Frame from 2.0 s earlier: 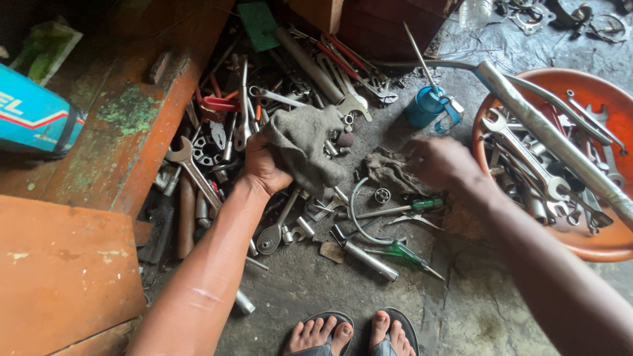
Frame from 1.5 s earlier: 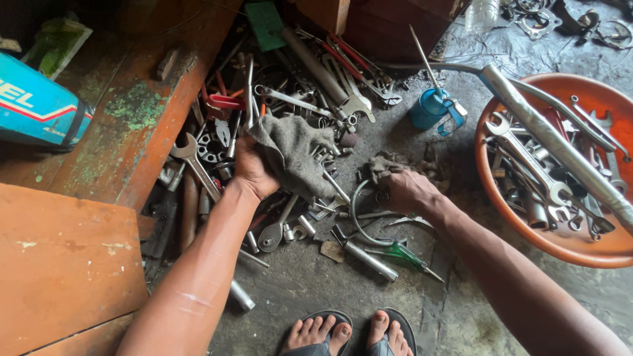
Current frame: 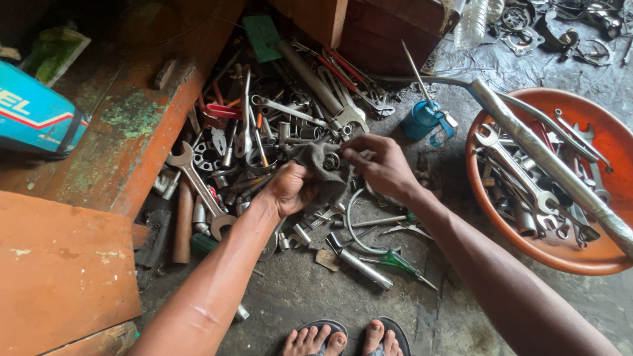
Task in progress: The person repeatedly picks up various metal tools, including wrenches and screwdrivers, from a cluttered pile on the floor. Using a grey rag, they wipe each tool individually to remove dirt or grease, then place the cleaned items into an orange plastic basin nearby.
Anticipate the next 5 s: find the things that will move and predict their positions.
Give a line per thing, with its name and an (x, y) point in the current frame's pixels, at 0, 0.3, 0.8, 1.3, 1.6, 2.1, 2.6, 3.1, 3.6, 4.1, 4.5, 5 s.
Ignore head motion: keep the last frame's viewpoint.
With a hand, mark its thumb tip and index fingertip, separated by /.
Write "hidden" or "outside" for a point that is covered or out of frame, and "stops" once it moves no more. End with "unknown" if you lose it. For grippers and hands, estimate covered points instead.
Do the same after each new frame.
grey rag: (321, 176) (323, 177) (322, 175) (326, 180) (327, 178) (326, 170) (334, 161) (323, 162) (339, 153) (337, 162) (339, 169) (341, 171)
left hand: (323, 164)/(333, 155) (320, 165)/(329, 156) (321, 172)/(327, 155) (324, 167)/(332, 159) (324, 166)/(331, 157) (318, 168)/(326, 155) (318, 150)/(322, 141) (316, 151)/(326, 151) (331, 154)/(334, 148) (332, 154)/(337, 145) (323, 161)/(329, 155) (334, 156)/(343, 150)
right hand: (345, 154)/(343, 149) (351, 159)/(342, 151) (342, 169)/(335, 153) (342, 172)/(341, 162) (339, 167)/(343, 162) (351, 159)/(338, 161) (359, 138)/(344, 146) (327, 167)/(323, 150) (342, 142)/(340, 132) (343, 145)/(347, 142) (349, 150)/(345, 142) (332, 173)/(335, 147)

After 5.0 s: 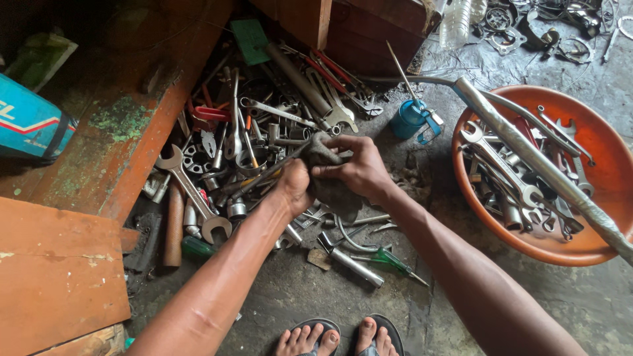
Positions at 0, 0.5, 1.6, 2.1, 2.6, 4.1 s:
grey rag: (328, 170) (332, 168) (309, 161) (302, 172) (250, 157) (318, 173)
green-handled screwdriver: (370, 220) (370, 220) (370, 220) (370, 220) (370, 220) (328, 138)
left hand: (321, 155)/(330, 149) (316, 161)/(326, 154) (314, 161)/(315, 152) (290, 143)/(301, 144) (229, 121)/(255, 123) (296, 123)/(310, 134)
right hand: (319, 172)/(322, 147) (336, 145)/(329, 151) (324, 170)/(322, 140) (403, 143)/(401, 128) (447, 143)/(446, 137) (319, 149)/(326, 129)

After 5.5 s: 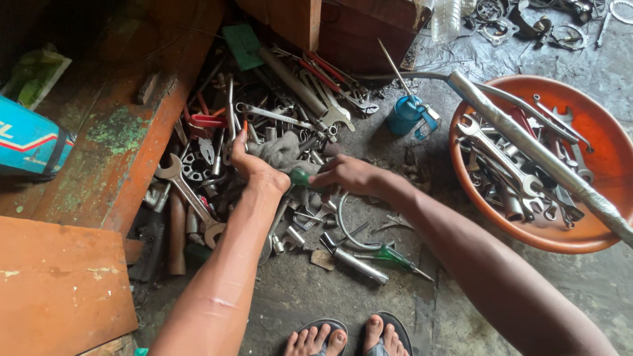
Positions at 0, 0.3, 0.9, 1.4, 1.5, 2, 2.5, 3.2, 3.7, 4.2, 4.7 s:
grey rag: (277, 154) (272, 155) (268, 164) (281, 160) (284, 155) (283, 152) (285, 145) (291, 127) (294, 147) (299, 154) (215, 135)
green-handled screwdriver: (293, 175) (305, 180) (297, 168) (369, 133) (369, 141) (345, 139) (307, 167) (308, 158) (314, 158) (324, 178) (496, 169)
left hand: (242, 129)/(257, 130) (233, 131)/(249, 130) (227, 142)/(237, 140) (247, 118)/(270, 132) (242, 111)/(274, 119) (255, 123)/(278, 127) (260, 115)/(279, 118) (268, 120)/(296, 120) (275, 118)/(301, 123) (280, 119)/(302, 132) (177, 115)/(224, 113)
right hand: (311, 178)/(314, 191) (330, 188)/(337, 201) (331, 177)/(341, 163) (362, 129)/(355, 133) (355, 143)/(351, 149) (346, 181)/(345, 165) (317, 201)/(315, 193) (325, 186)/(324, 182) (343, 168)/(342, 173) (362, 170)/(355, 170) (486, 182)/(506, 191)

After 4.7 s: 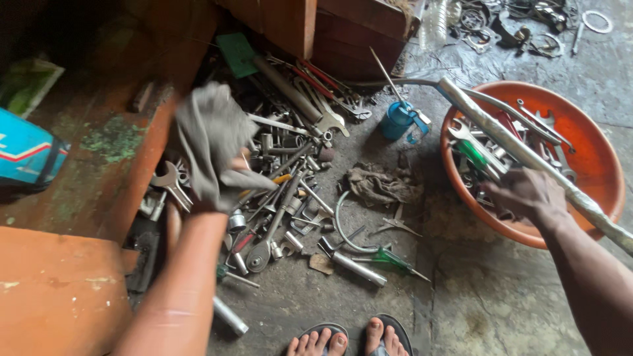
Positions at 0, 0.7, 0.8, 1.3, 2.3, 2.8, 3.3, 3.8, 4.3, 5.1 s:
grey rag: (216, 143) (228, 194) (190, 196) (166, 194) (292, 185) (314, 184) (313, 191) (289, 199) (283, 225) (309, 215)
green-handled screwdriver: (489, 171) (489, 188) stops
long dark steel rod: (289, 163) (289, 163) (289, 163) (278, 177) (314, 165) (339, 156) (350, 156) (355, 147) (341, 162) (360, 157)
left hand: (179, 125)/(225, 122) (218, 148)/(225, 158) (186, 147)/(202, 156) (173, 148)/(186, 152) (319, 148)/(328, 153) (334, 156)/(339, 164) (302, 174)/(308, 184) (309, 185)/(310, 195) (280, 201)/(284, 210) (329, 220)/(327, 226)
right hand: (480, 185)/(499, 193) (348, 167)/(340, 157) (330, 168)/(322, 150) (315, 157)/(311, 152) (312, 155)/(324, 145) (337, 142)/(352, 145) (374, 123)/(384, 129) (392, 111)/(401, 123) (387, 126)/(376, 120) (340, 159)/(348, 155)

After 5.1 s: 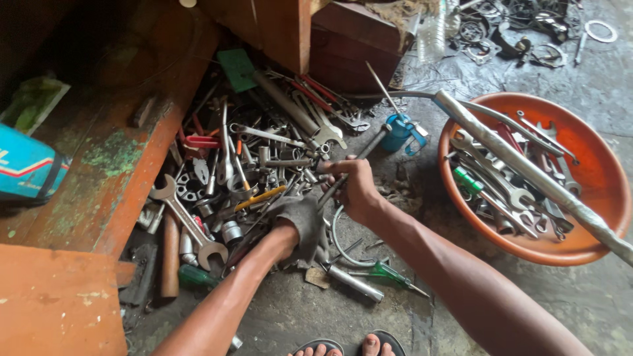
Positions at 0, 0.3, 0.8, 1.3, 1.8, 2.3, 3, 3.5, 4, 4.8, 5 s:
grey rag: (302, 223) (317, 230) (286, 158) (277, 168) (274, 172) (280, 148) (234, 158) (218, 172) (217, 182) (216, 183) (211, 185)
long dark steel rod: (351, 166) (358, 158) (314, 184) (322, 191) (319, 188) (336, 155) (485, 170) (501, 187) stops
steel ratchet wrench: (247, 253) (247, 253) (247, 253) (247, 253) (247, 253) (247, 253) (247, 253) (247, 253) (247, 253) (255, 237) (256, 232)
left hand: (322, 228)/(320, 235) (329, 223)/(327, 228) (273, 136)/(282, 144) (263, 143)/(275, 147) (273, 133)/(271, 153) (251, 116)/(258, 132) (223, 125)/(235, 127) (214, 137)/(226, 137) (225, 148)/(235, 149) (217, 151)/(224, 153) (207, 149)/(215, 151)
right hand: (333, 168)/(341, 164) (341, 163)/(356, 156) (331, 210)/(322, 194) (328, 204)/(327, 203) (342, 203)/(340, 206) (365, 177)/(367, 169) (478, 174)/(485, 171) (369, 176)/(351, 171) (313, 193)/(296, 189) (321, 227)/(336, 221) (332, 223)/(345, 219)

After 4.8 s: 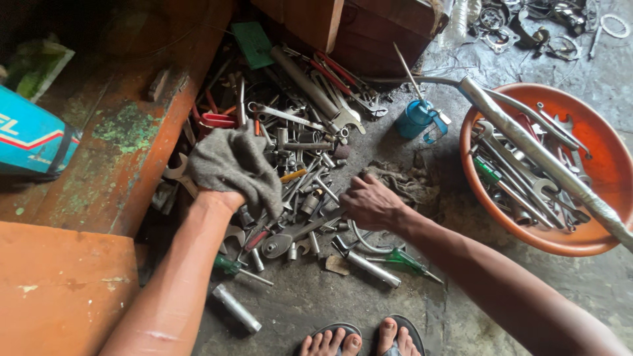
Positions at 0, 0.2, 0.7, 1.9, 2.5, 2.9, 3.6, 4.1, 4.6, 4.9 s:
grey rag: (235, 168) (230, 169) (225, 171) (305, 119) (306, 134) (304, 131) (317, 118) (315, 129) (319, 133) (330, 128)
steel ratchet wrench: (307, 228) (317, 224) (352, 188) (332, 172) (343, 181) (335, 179) (364, 187) (360, 193) (366, 192) (384, 160)
left hand: (236, 134)/(244, 136) (226, 132)/(235, 134) (237, 138)/(241, 142) (287, 93)/(321, 109) (266, 90)/(290, 89) (274, 92)/(286, 111) (293, 76)/(323, 99) (296, 102)/(326, 110) (311, 93)/(319, 106) (332, 113)/(336, 114)
right hand: (340, 215)/(354, 210) (354, 212)/(366, 208) (392, 185)/(395, 191) (350, 151)/(346, 157) (352, 164)/(350, 167) (339, 170)/(343, 159) (344, 158)/(339, 173) (334, 165)/(330, 180) (344, 172)/(345, 182) (364, 164)/(378, 167)

